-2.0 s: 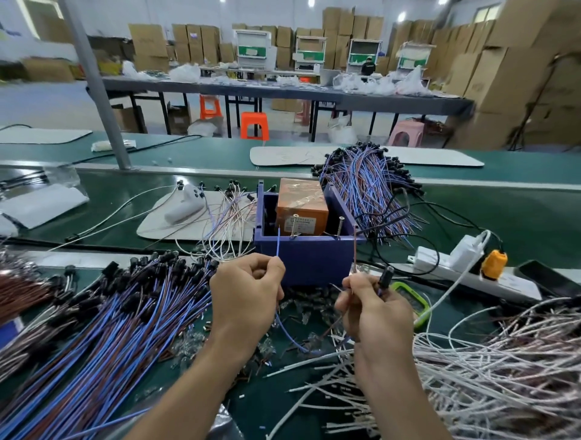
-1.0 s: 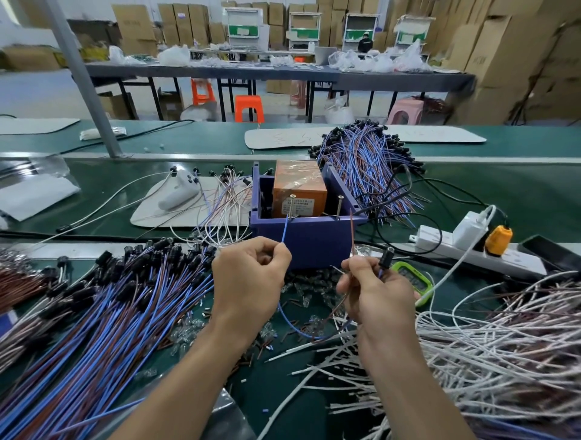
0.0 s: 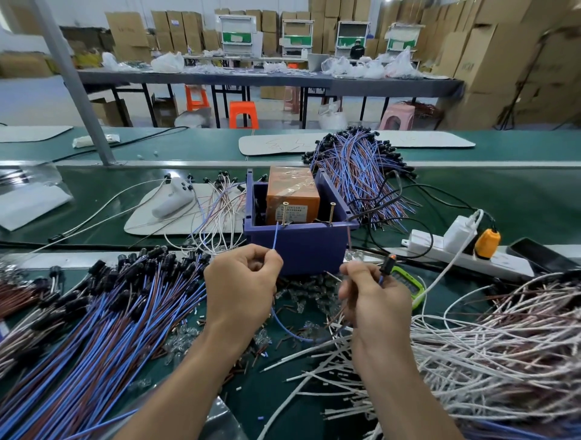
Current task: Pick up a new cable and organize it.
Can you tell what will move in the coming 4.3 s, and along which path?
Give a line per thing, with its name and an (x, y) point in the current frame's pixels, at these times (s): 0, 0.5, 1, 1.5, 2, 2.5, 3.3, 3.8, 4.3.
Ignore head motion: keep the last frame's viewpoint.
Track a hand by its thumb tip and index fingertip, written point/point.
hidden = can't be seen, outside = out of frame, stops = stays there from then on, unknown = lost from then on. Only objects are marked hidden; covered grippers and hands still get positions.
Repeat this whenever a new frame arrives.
blue and brown cable with black socket: (307, 340) (312, 338) (365, 376) outside outside outside hidden hidden hidden
blue and brown cable with black socket: (107, 422) (107, 422) (107, 422) (107, 422) (107, 422) (107, 422) (107, 422) (123, 416) (216, 323)
left hand: (275, 249)/(284, 255) (324, 258)/(324, 255) (324, 241)/(331, 246) (461, 408)/outside outside (469, 402)/(464, 424) (176, 274)/(175, 275) (163, 316)/(177, 290) (222, 329)/(230, 312)
right hand: (349, 264)/(342, 275) (314, 273)/(310, 286) (421, 290)/(393, 299) outside outside outside (238, 313)/(210, 302) (228, 346)/(209, 348) (272, 294)/(270, 307)

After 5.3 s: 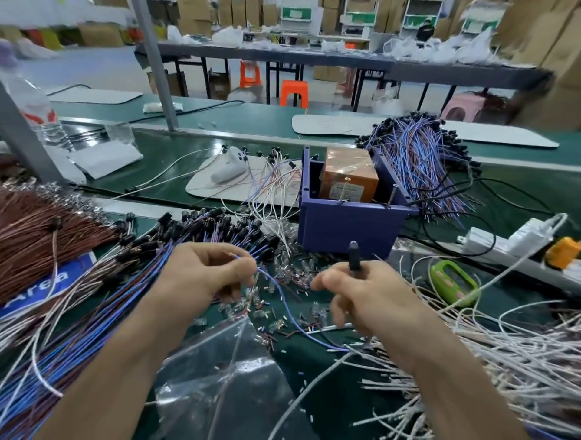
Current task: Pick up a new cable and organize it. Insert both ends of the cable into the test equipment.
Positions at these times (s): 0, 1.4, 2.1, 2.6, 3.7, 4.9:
blue and brown cable with black socket: (320, 343) (312, 355) (378, 327) (376, 327) (377, 322) (379, 319)
small clear bulb: (353, 244) (345, 241) (470, 234) (468, 243) (438, 225) (457, 229)
left hand: (261, 267)/(255, 266) (300, 261)/(304, 258) (316, 203)/(325, 212) (327, 212)/(332, 223) (334, 214)/(345, 204) (334, 219)/(343, 226)
right hand: (323, 276)/(316, 295) (293, 273)/(290, 266) (404, 239)/(399, 245) (405, 232)/(398, 249) (389, 226)/(385, 249) (392, 229)/(392, 246)

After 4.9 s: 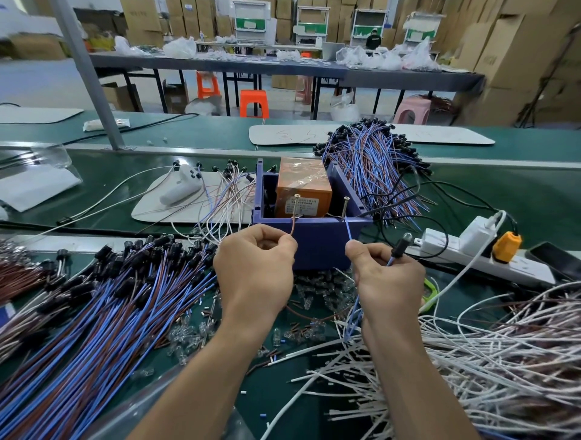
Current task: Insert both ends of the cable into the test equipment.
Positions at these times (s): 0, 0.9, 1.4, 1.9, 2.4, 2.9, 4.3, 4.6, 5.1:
blue and brown cable with black socket: (345, 336) (348, 334) (355, 337) (357, 374) (285, 362) (280, 371) (275, 390) (273, 391) (271, 388)
small clear bulb: (409, 237) (420, 241) (428, 241) (397, 240) (324, 255) hidden hidden hidden hidden
left hand: (288, 238)/(296, 246) (285, 234)/(294, 244) (286, 235)/(293, 244) (334, 239)/(343, 242) (279, 239)/(250, 256) (337, 246)/(320, 290) (313, 254)/(281, 284) (320, 259)/(302, 288) (315, 284)/(287, 310)
right hand: (348, 242)/(349, 260) (358, 243)/(357, 254) (360, 244)/(360, 256) (336, 259)/(335, 272) (312, 255)/(315, 296) (300, 287)/(324, 310) (295, 288)/(322, 318) (309, 290)/(334, 314) (331, 299)/(357, 313)

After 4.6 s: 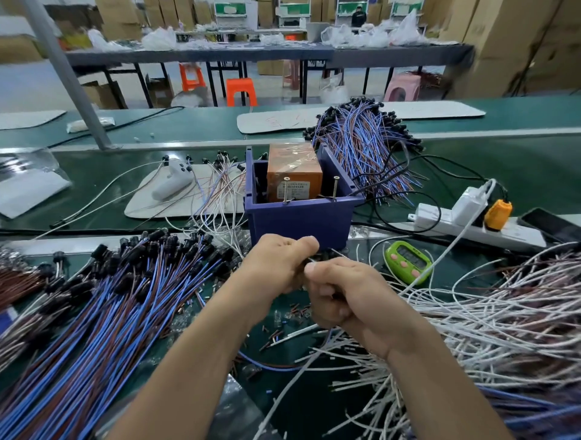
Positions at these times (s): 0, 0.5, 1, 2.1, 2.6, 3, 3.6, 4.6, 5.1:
blue and brown cable with black socket: (277, 368) (274, 365) (266, 369) (255, 371) (256, 349) (260, 357) (258, 356) (265, 352) (268, 357)
small clear bulb: hidden hidden hidden hidden (294, 246) (298, 251) (296, 236) (330, 264) hidden
left hand: (315, 241)/(299, 270) (312, 265)/(286, 292) (268, 262)/(276, 248) (233, 262)/(225, 265) (292, 255)/(287, 265) (293, 274)/(306, 251) (289, 238)/(291, 238) (329, 265)/(332, 260) (316, 259)/(326, 239)
right hand: (305, 270)/(330, 291) (326, 275)/(352, 288) (314, 296)/(345, 306) (297, 278)/(323, 299) (290, 261)/(290, 253) (296, 253)/(300, 268) (315, 247)/(297, 274) (333, 276)/(329, 282) (324, 262)/(300, 261)

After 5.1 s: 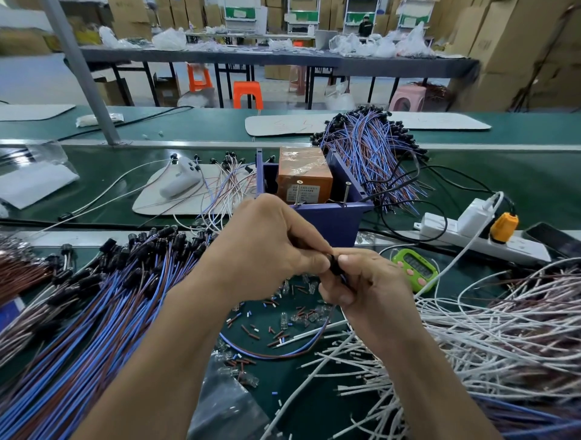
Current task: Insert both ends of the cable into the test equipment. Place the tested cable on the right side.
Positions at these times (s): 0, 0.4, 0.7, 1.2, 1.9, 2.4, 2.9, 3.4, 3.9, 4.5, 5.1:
blue and brown cable with black socket: (277, 357) (280, 353) (282, 352) (283, 351) (284, 355) (348, 284) (345, 373) (309, 347) (313, 332) (316, 322) (321, 323)
small clear bulb: hidden hidden hidden (316, 253) (310, 266) (417, 219) (340, 238) (351, 240) (357, 242) (386, 235) (400, 237)
left hand: (327, 262)/(340, 243) (322, 253)/(325, 247) (317, 261)/(319, 258) (317, 265)/(317, 264) (320, 277)/(312, 267) (321, 280)/(333, 296) (304, 304)/(308, 308) (323, 268)/(340, 226) (330, 249)/(328, 255) (300, 228)/(305, 230) (294, 227)/(300, 250)
right hand: (335, 266)/(310, 263) (331, 245)/(321, 270) (328, 244)/(318, 280) (325, 242)/(319, 287) (318, 250)/(316, 293) (414, 222)/(408, 241) (333, 277)/(331, 270) (320, 258)/(308, 278) (321, 266)/(311, 278) (343, 246)/(332, 248) (356, 242)/(349, 245)

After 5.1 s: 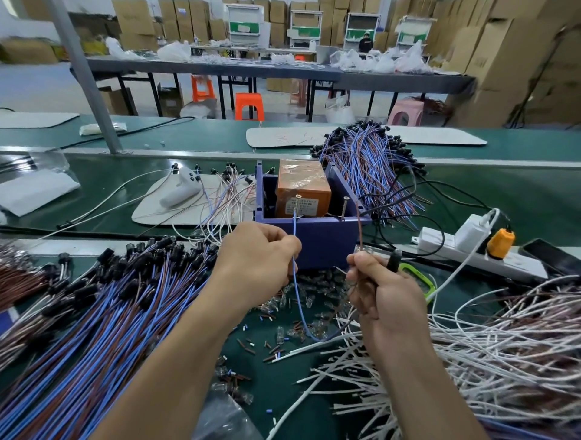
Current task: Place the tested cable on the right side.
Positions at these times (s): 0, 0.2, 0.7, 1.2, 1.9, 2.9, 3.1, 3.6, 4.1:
blue and brown cable with black socket: (318, 340) (320, 339) (319, 340) (317, 336) (392, 374) outside outside hidden hidden
small clear bulb: (398, 252) (402, 255) (394, 254) (402, 253) (428, 246) hidden hidden hidden hidden
left hand: (292, 241)/(298, 265) (293, 240)/(299, 264) (289, 244)/(295, 268) (311, 239)/(316, 256) (346, 268)/(344, 275) outside (492, 365)/(512, 369) (181, 324)/(209, 290) (161, 311)/(141, 292)
right hand: (354, 257)/(347, 260) (355, 260)/(354, 258) (344, 263)/(354, 269) (345, 261)/(355, 265) (418, 291)/(392, 271) outside outside (237, 310)/(224, 301) (208, 292)/(186, 298)

